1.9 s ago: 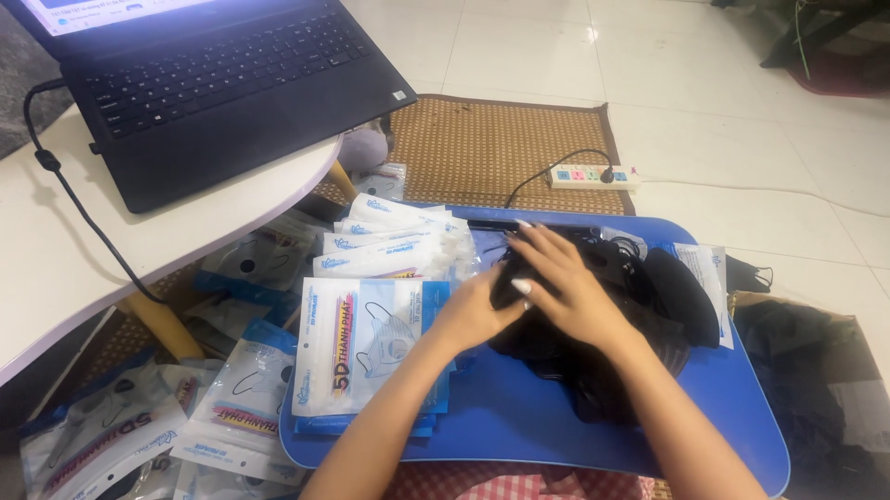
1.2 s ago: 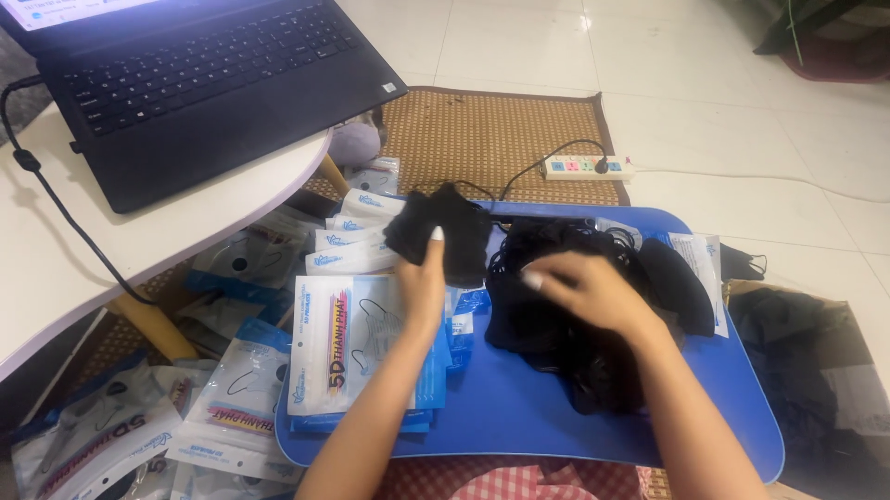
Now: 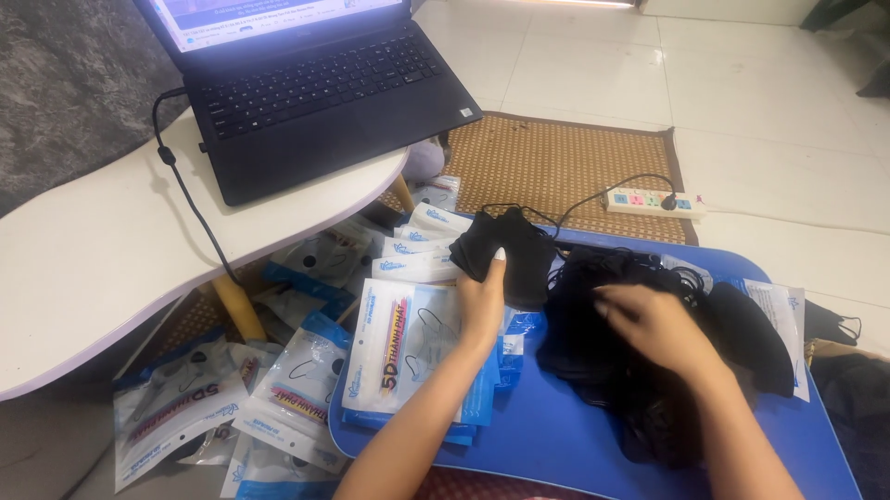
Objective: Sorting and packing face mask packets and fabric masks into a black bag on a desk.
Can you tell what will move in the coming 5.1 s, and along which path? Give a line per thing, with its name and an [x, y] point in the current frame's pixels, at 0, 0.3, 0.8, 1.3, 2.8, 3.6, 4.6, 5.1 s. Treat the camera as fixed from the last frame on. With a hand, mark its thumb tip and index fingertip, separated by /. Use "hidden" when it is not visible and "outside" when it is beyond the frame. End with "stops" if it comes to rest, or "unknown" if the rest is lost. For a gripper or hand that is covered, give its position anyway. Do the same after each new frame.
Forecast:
stack of black fabric masks: [506, 254] [531, 271] [556, 273] [518, 256] [577, 291] [574, 320] [567, 307] [557, 303]
left hand: [500, 248]/[484, 254] [535, 260]/[531, 253] [564, 277]/[558, 275] [504, 250]/[503, 257] [571, 275]/[563, 271] [535, 273]/[547, 258] [540, 279]/[548, 262] [533, 272]/[539, 251]
right hand: [602, 312]/[597, 299] [630, 276]/[632, 259] [559, 320]/[555, 290] [564, 383]/[561, 329] [552, 320]/[553, 326] [546, 364]/[528, 358] [543, 341]/[539, 363] [515, 350]/[534, 390]

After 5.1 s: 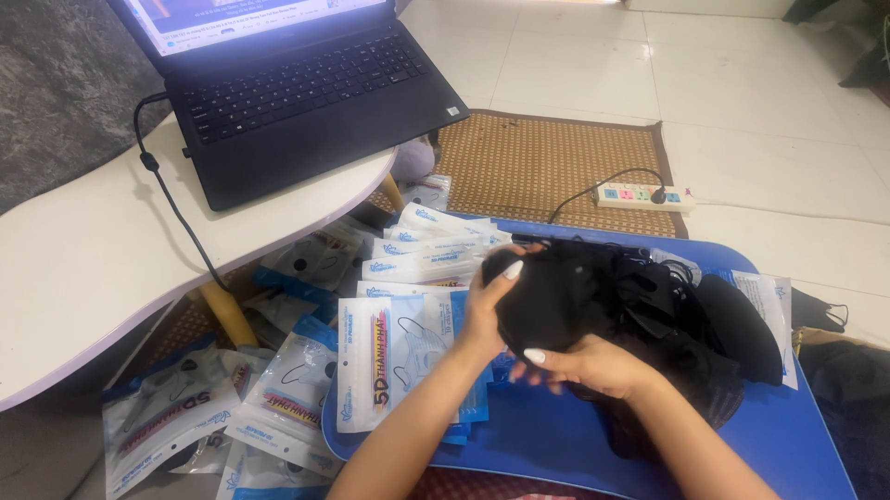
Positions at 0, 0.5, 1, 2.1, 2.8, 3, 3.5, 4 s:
stack of black fabric masks: [545, 299] [551, 308] [556, 292] [573, 283] [557, 282] [584, 260] [593, 256] [600, 271]
white and blue 5D mask pouch: [406, 361] [406, 361] [406, 361] [406, 361] [406, 361] [406, 361] [423, 353] [479, 242]
left hand: [520, 268]/[526, 248] [519, 273]/[536, 260] [530, 270]/[534, 240] [532, 264]/[544, 235] [559, 257]/[556, 269] [533, 291]/[512, 242] [482, 382]/[458, 333] [428, 246]/[444, 231]
right hand: [505, 346]/[524, 385] [533, 350]/[524, 345] [548, 333]/[534, 325] [556, 305]/[541, 324] [550, 317]/[567, 252] [569, 283]/[564, 296] [586, 278]/[569, 268] [613, 300]/[585, 270]

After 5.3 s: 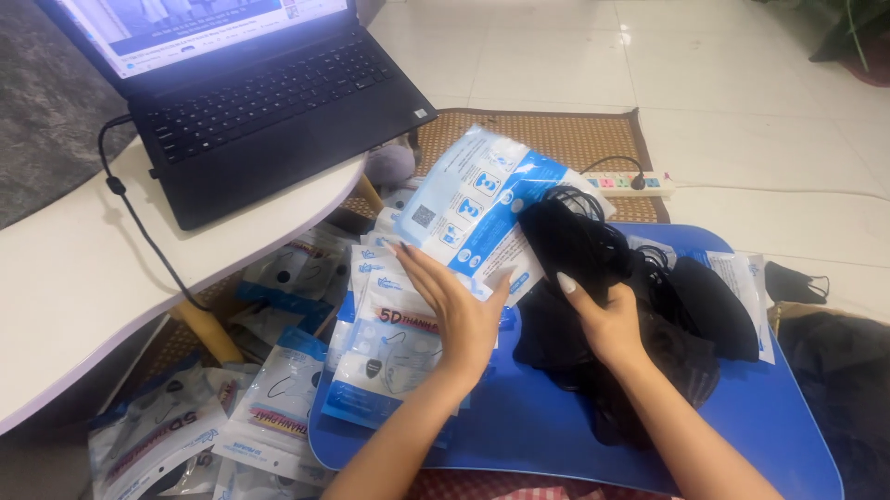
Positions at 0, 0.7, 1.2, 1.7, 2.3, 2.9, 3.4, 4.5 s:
stack of black fabric masks: [573, 250] [550, 272] [548, 277] [578, 285] hidden hidden hidden hidden
white and blue 5D mask pouch: [489, 215] [526, 271] [520, 242] [513, 228] [512, 251] [557, 218] [535, 238] [241, 430]
left hand: [511, 280]/[408, 243] [506, 278]/[509, 271] [480, 272]/[483, 248] [537, 298]/[544, 283] [549, 311]/[559, 298] [563, 327]/[574, 271] [520, 274]/[541, 256] [141, 318]/[57, 319]
right hand: [564, 282]/[561, 282] [550, 300]/[557, 305] [551, 303]/[559, 310] [551, 302]/[548, 310] [551, 293]/[549, 312] [597, 268]/[587, 277] [587, 288]/[615, 238] [621, 258]/[608, 250]

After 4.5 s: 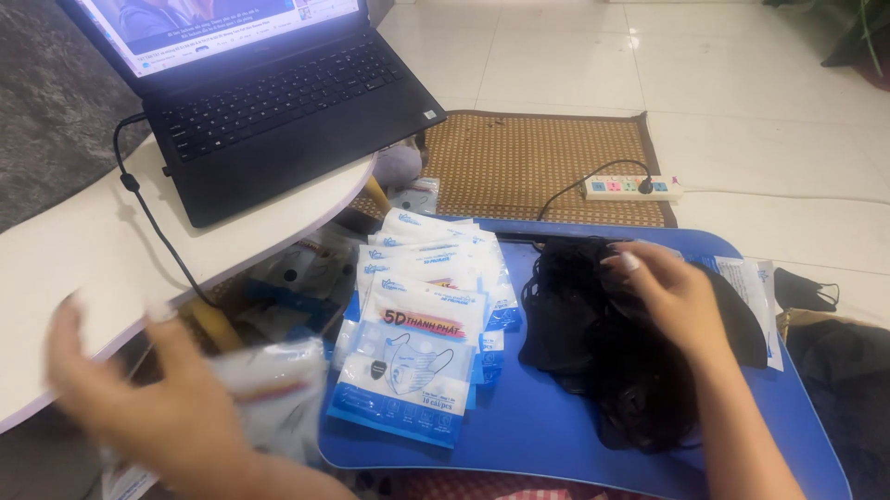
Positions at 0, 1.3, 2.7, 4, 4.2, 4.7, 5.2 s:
stack of black fabric masks: hidden [561, 274] [546, 273] [525, 264] [525, 264] [524, 265] [515, 259]
left hand: [153, 311]/[73, 309] [524, 275]/[534, 264] [527, 278]/[535, 296] [496, 262]/[509, 271] [496, 264]/[509, 272] [495, 263]/[510, 275] [489, 262]/[498, 268]
right hand: [628, 259]/[615, 251] [585, 271]/[583, 265] [561, 297]/[585, 249] [575, 302]/[571, 285] [566, 300]/[562, 285] [575, 292]/[572, 274] [617, 252]/[613, 244]

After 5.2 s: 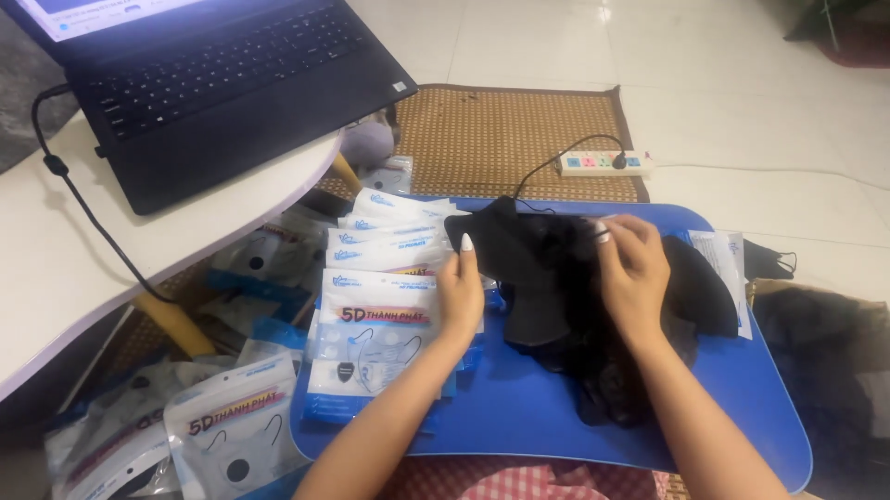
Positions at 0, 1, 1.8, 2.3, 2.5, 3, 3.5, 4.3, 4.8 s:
stack of black fabric masks: [494, 240] [463, 228] [521, 242] [518, 240] [498, 235] [460, 222] [491, 237] [468, 226] [468, 227]
left hand: [467, 245]/[476, 250] [448, 245]/[450, 235] [505, 245]/[527, 259] [525, 259]/[529, 261] [488, 247]/[499, 252] [449, 235]/[452, 228] [475, 245]/[483, 249] [453, 240]/[457, 239] [453, 241]/[455, 238]
right hand: [598, 231]/[594, 223] [534, 324]/[524, 288] [520, 282]/[509, 257] [517, 286]/[511, 255] [535, 270]/[526, 245] [530, 309]/[528, 270] [596, 240]/[585, 230] [520, 337]/[519, 292] [530, 311]/[522, 307]

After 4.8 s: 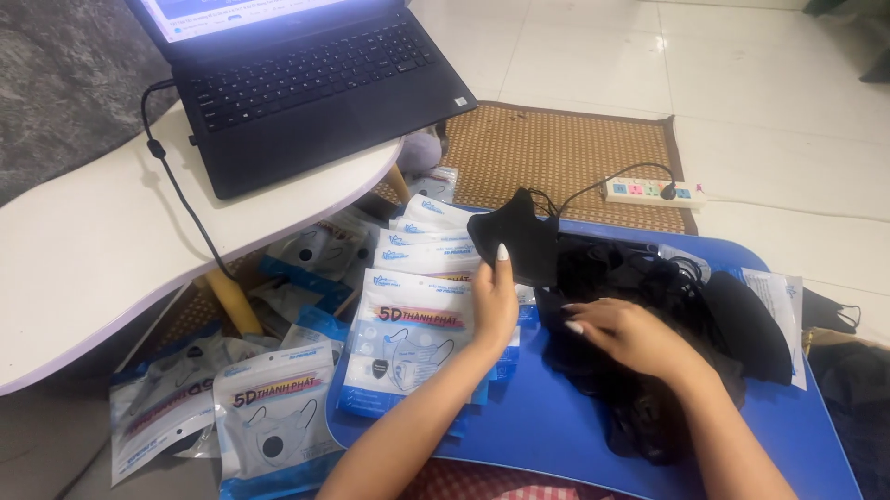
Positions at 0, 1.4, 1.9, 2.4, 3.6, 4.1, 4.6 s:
stack of black fabric masks: [516, 239] [549, 254] [559, 265] [539, 256] [537, 256] [514, 239] [505, 237]
left hand: [501, 251]/[501, 249] [530, 260]/[532, 265] [532, 260]/[537, 267] [512, 251]/[520, 264] [511, 252]/[519, 266] [496, 248]/[509, 264] [485, 247]/[501, 259]
right hand: [570, 328]/[562, 323] [639, 268]/[596, 239] unknown

